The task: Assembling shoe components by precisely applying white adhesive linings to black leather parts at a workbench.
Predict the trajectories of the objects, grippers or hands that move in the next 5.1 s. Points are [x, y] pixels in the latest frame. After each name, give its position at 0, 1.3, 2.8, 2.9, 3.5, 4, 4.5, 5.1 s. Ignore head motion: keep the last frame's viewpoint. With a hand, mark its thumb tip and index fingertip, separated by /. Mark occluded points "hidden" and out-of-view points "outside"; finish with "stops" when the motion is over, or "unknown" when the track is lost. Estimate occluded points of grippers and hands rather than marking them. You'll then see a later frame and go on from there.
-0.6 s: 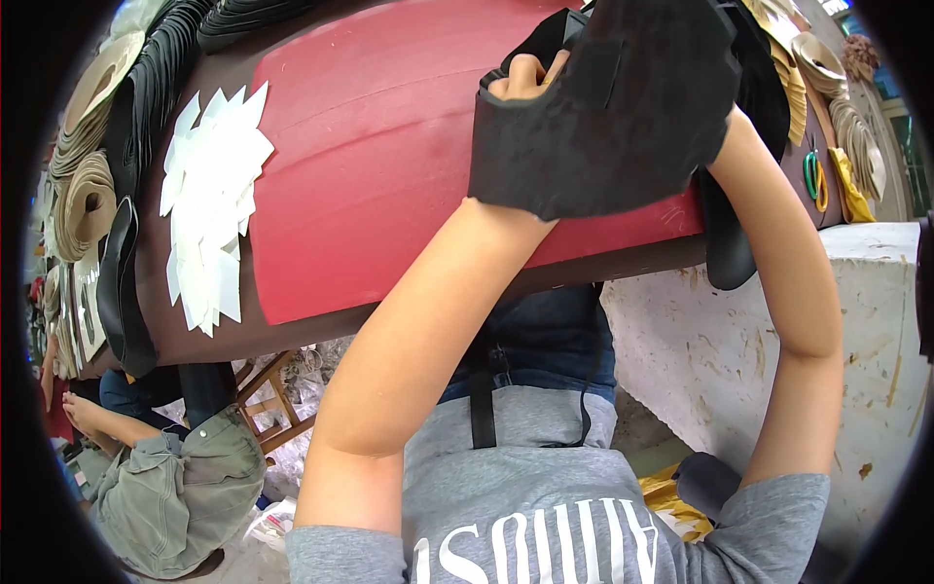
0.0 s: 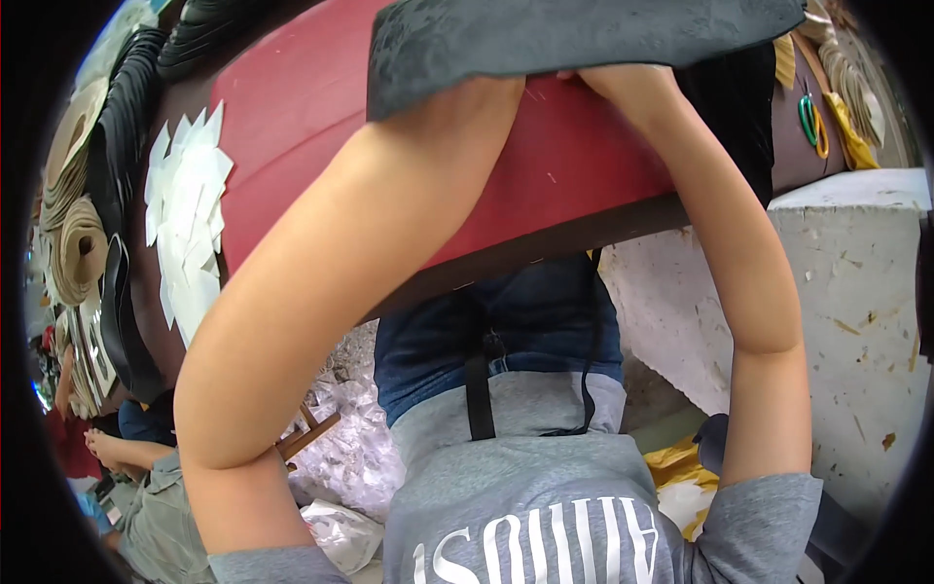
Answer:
black leather shoe upper: [569, 36] outside [309, 234] [308, 233] [384, 117] [388, 139] [306, 12] [257, 91]
left hand: [507, 70]/[501, 77] [400, 97]/[391, 109] [268, 337]/[257, 304] [266, 334]/[254, 300] [319, 275]/[322, 239] [265, 217]/[264, 172] [228, 337]/[211, 310] [259, 325]/[255, 306]
right hand: [544, 35]/[553, 46] [567, 115]/[583, 84] [402, 315]/[354, 247] [373, 317]/[323, 239] [450, 258]/[443, 137] [357, 58]/[376, 21] [389, 290]/[322, 251] [357, 285]/[319, 253]

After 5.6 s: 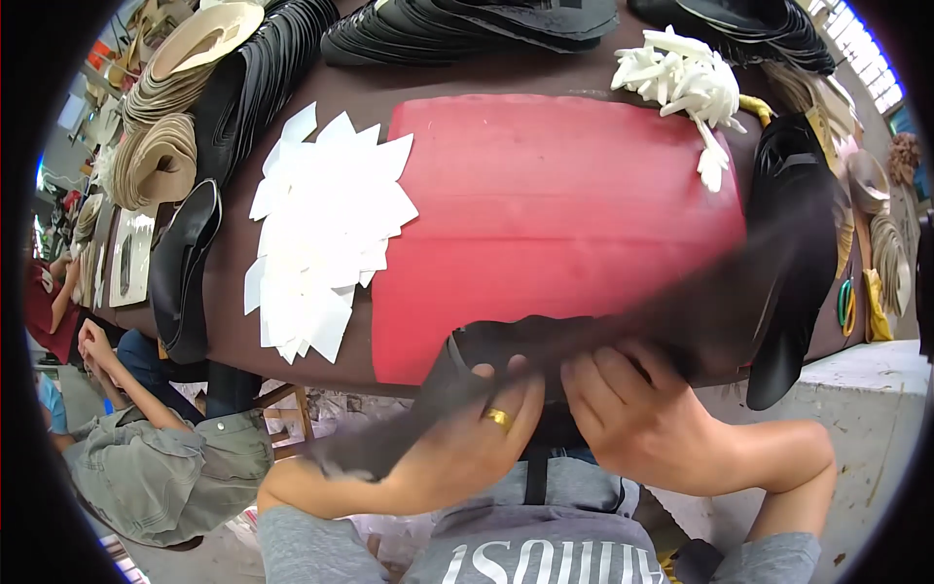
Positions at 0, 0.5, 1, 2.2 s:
black leather shoe upper: [613, 328] [578, 154] [598, 218] [628, 267]
left hand: [491, 390]/[503, 381] [506, 370]/[520, 363] [587, 403]/[571, 393] [567, 408]/[564, 397]
right hand: [606, 395]/[586, 368] [602, 377]/[585, 352] [621, 396]/[606, 380] [641, 385]/[632, 370]

